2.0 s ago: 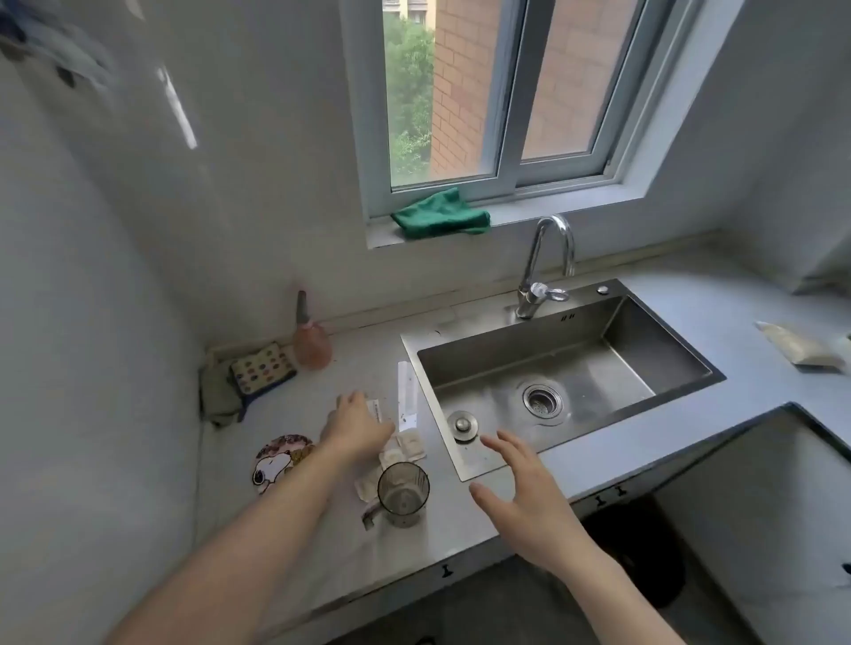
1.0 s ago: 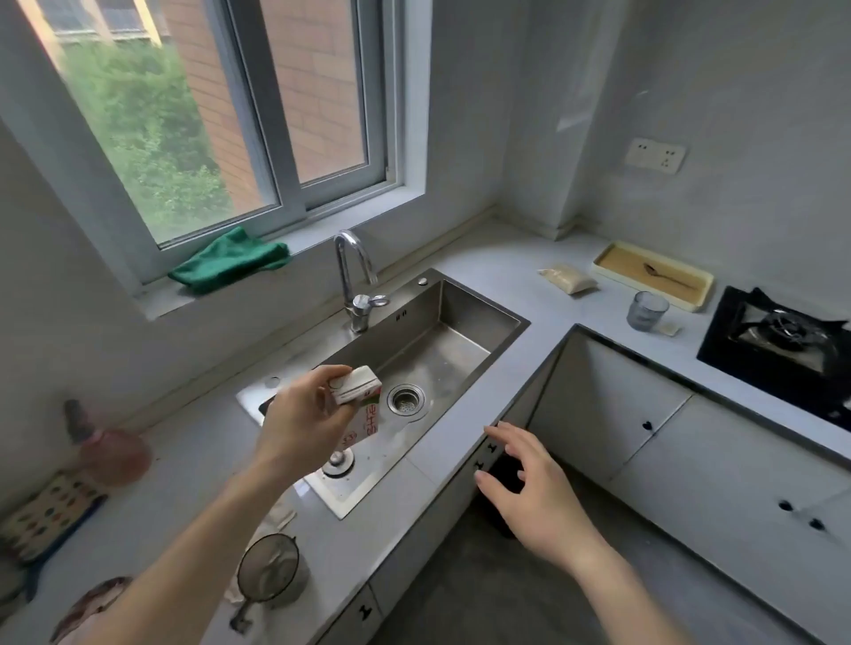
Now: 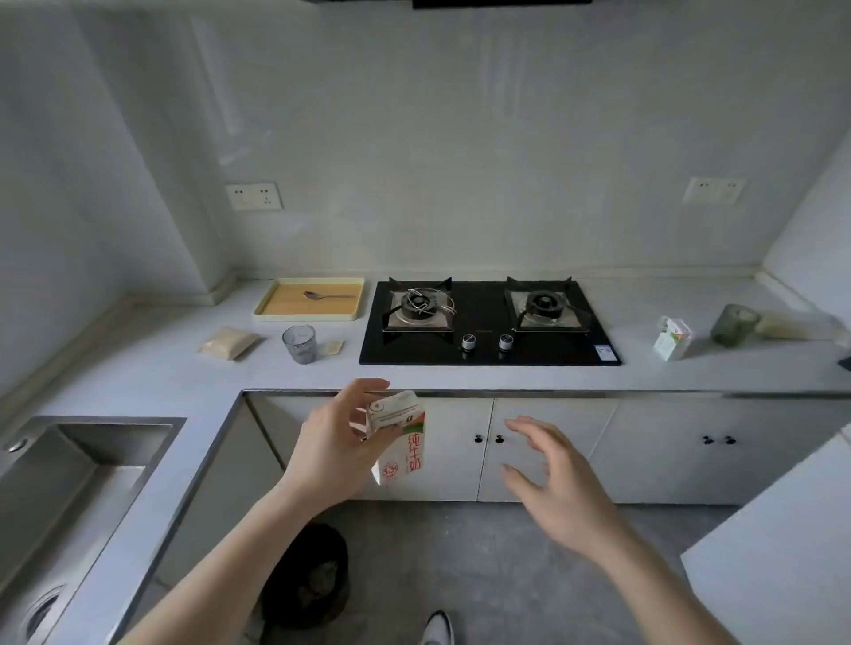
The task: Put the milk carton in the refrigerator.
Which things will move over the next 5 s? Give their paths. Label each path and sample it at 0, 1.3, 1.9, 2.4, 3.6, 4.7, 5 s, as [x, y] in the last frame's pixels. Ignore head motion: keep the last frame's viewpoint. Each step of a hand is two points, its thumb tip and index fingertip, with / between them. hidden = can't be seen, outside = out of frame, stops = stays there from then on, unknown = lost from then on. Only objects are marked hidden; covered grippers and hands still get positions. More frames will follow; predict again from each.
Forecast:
white milk carton: [398, 438] [571, 332] [570, 335] [567, 337] [567, 332] [708, 267] [794, 250]
white milk carton: [673, 339] [673, 339] [678, 338] [644, 322] [570, 330] [708, 255] [797, 234]
white refrigerator door: [791, 545] [791, 545] [791, 545] [791, 545] [791, 545] [791, 545] outside
left hand: [400, 426]/[390, 386] [570, 328]/[564, 313] [564, 340]/[567, 326] [560, 340]/[556, 327] [560, 335]/[571, 307] [719, 260]/[720, 245] [804, 246]/[810, 222]
right hand: [504, 468]/[505, 424] [683, 334]/[693, 322] [677, 329]/[692, 323] [652, 315]/[653, 308] [566, 329]/[572, 318] [819, 293]/[815, 273] outside

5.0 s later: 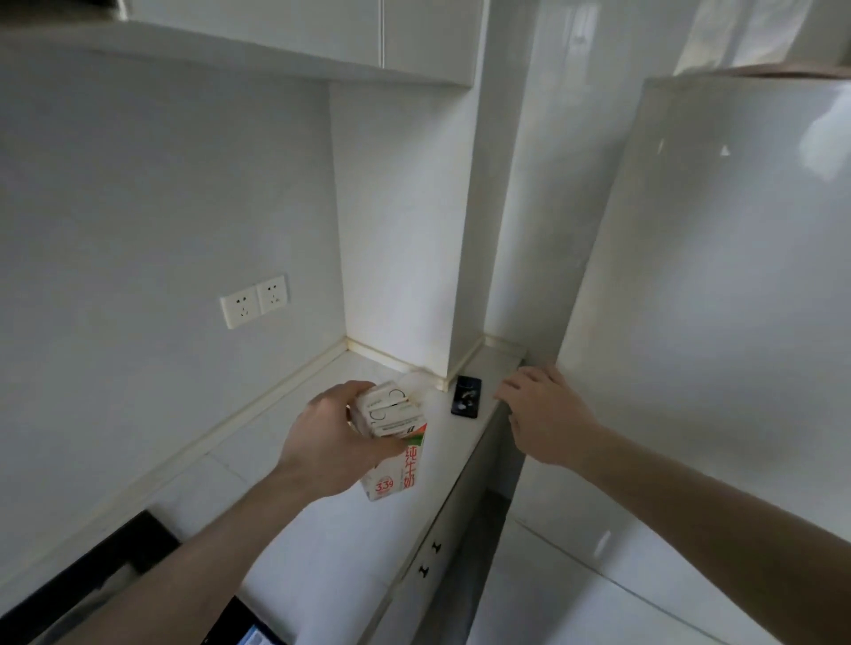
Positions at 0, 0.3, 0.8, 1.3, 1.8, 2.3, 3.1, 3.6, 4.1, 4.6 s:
white milk carton: [395, 451] [430, 423] [422, 435] [380, 467] [384, 532] outside outside outside hidden hidden
white milk carton: [378, 400] [417, 376] [408, 386] [367, 415] [368, 470] [460, 562] outside outside outside outside
white refrigerator door: [711, 359] [713, 340] [717, 350] [765, 369] outside outside hidden hidden hidden hidden
left hand: [401, 443]/[384, 396] [436, 415]/[419, 375] [427, 426]/[414, 385] [394, 455]/[381, 408] [399, 516]/[396, 451] [487, 626]/[490, 536] outside outside outside outside
right hand: [514, 415]/[495, 395] [546, 402]/[549, 403] [548, 400]/[554, 406] [533, 471]/[536, 465] [520, 617]/[525, 589] outside outside outside unknown

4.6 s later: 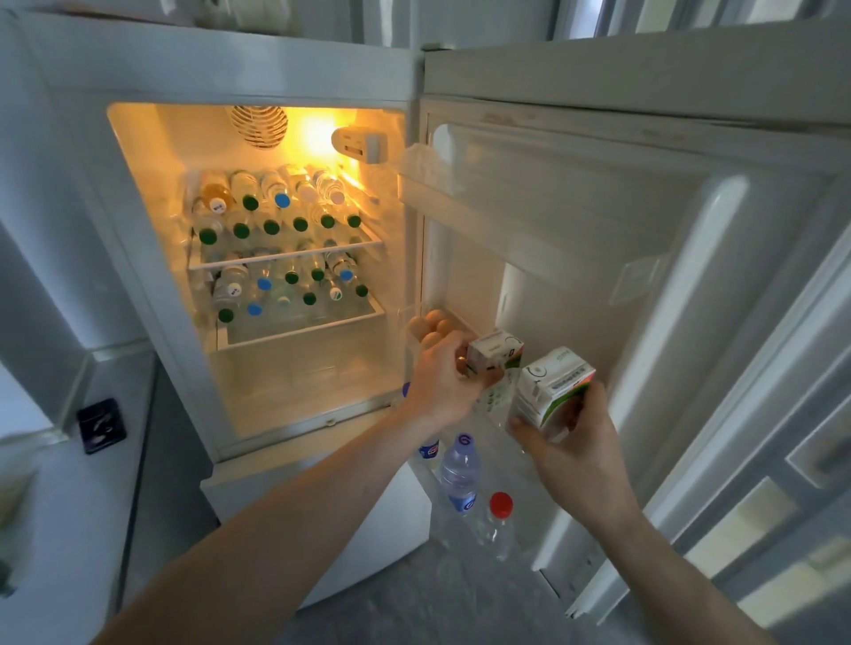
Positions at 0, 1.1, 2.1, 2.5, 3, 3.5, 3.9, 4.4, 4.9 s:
white milk carton: [553, 392] [523, 414] [523, 414] [523, 414] hidden hidden hidden hidden hidden
white refrigerator door: [612, 313] [612, 313] [613, 346] [512, 391] [318, 363] [297, 279] [297, 250] [291, 245] [278, 240]
left hand: [504, 372]/[484, 347] [426, 411]/[446, 368] [452, 512]/[480, 466] [343, 596]/[368, 537] [240, 577]/[226, 489] [151, 424]/[141, 396] [127, 369]/[125, 380] [121, 335]/[109, 337] [119, 315]/[101, 309]
right hand: [517, 419]/[550, 382] [535, 440]/[578, 368] [682, 485]/[704, 450] [564, 523]/[547, 512] [348, 522]/[328, 491] [311, 387]/[293, 351] [291, 335]/[266, 293] [261, 325]/[236, 265] [249, 334]/[225, 272]

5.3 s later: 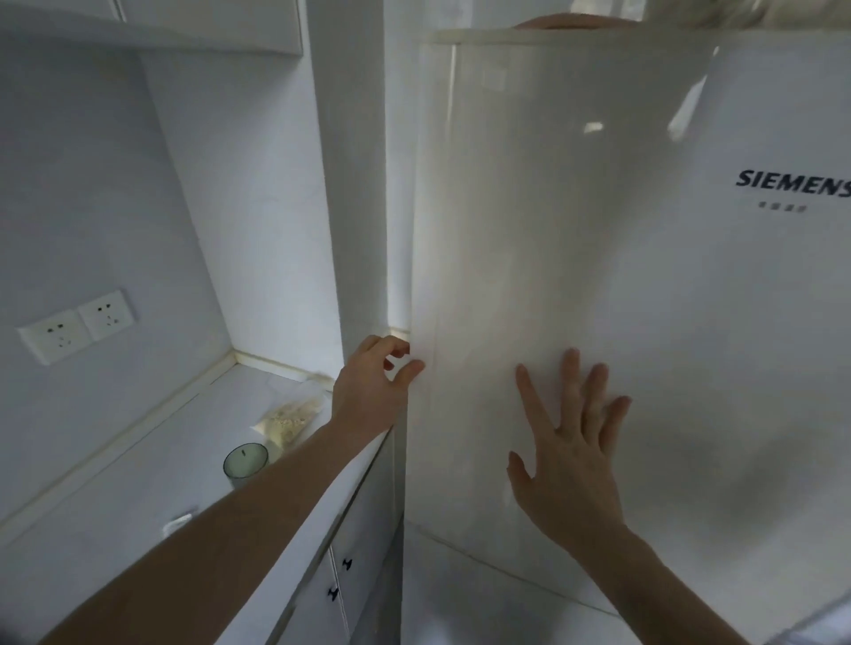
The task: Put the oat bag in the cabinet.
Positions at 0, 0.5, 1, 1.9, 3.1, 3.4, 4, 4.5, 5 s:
white refrigerator door: [618, 332] [594, 313] [594, 313] [594, 313] hidden hidden hidden hidden hidden
clear plastic bag of oats: [289, 420] [289, 420] [289, 420] [289, 420] [289, 421] [277, 417] [134, 423] outside hidden
left hand: [419, 359]/[409, 353] [381, 489]/[375, 462] outside/[198, 637] [98, 639]/[94, 594] [142, 473]/[133, 454] [128, 477]/[119, 459] [58, 470]/[29, 446] outside unknown
right hand: [516, 457]/[535, 367] [498, 507]/[482, 443] [361, 585]/[336, 524] [268, 510]/[260, 471] [312, 399]/[314, 404] [287, 381]/[285, 387] [122, 384]/[119, 384] outside unknown

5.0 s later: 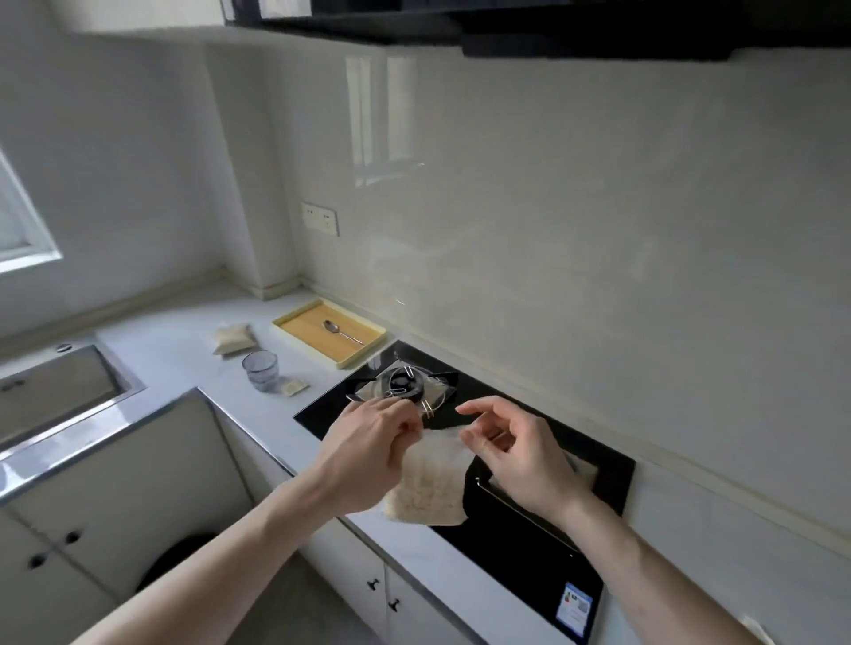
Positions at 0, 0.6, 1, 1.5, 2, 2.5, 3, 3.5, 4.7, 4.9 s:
clear plastic bag of oats: [431, 479] [293, 458] [217, 411] [170, 363] [181, 320] [236, 316] [253, 343] [253, 336] stops
left hand: [414, 425]/[417, 433] [231, 418]/[233, 423] [168, 367]/[168, 371] [102, 330]/[110, 312] [55, 319]/[69, 306] [79, 315]/[86, 305] [91, 330]/[97, 323] [66, 344]/[68, 336] outside outside
right hand: [464, 432]/[460, 415] [271, 411]/[276, 416] [211, 362]/[216, 364] [158, 319]/[156, 321] [168, 279]/[168, 285] [228, 285]/[225, 289] [233, 312]/[230, 314] [139, 314]/[141, 303] outside outside

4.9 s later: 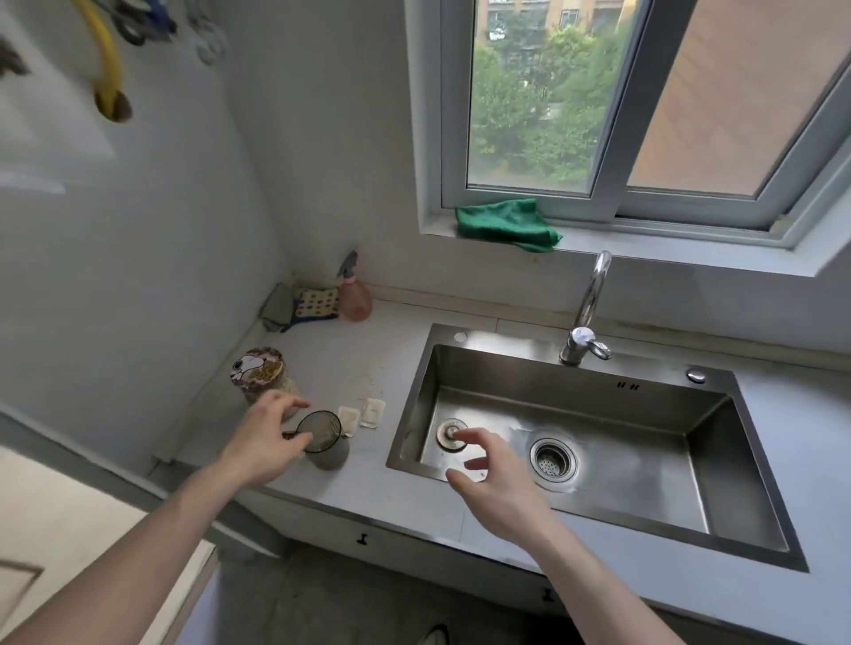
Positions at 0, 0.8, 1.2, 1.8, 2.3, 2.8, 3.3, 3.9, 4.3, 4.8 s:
oat jar with cartoon lid: [265, 379] [262, 379] [270, 356] [504, 408] outside outside outside outside outside outside
left hand: [310, 439]/[308, 409] [274, 393]/[265, 347] [285, 374]/[279, 331] [500, 431]/[532, 337] outside outside outside outside outside unknown
right hand: [449, 466]/[454, 433] [377, 419]/[391, 394] [394, 427]/[410, 403] [627, 592]/[661, 561] outside outside outside outside outside unknown

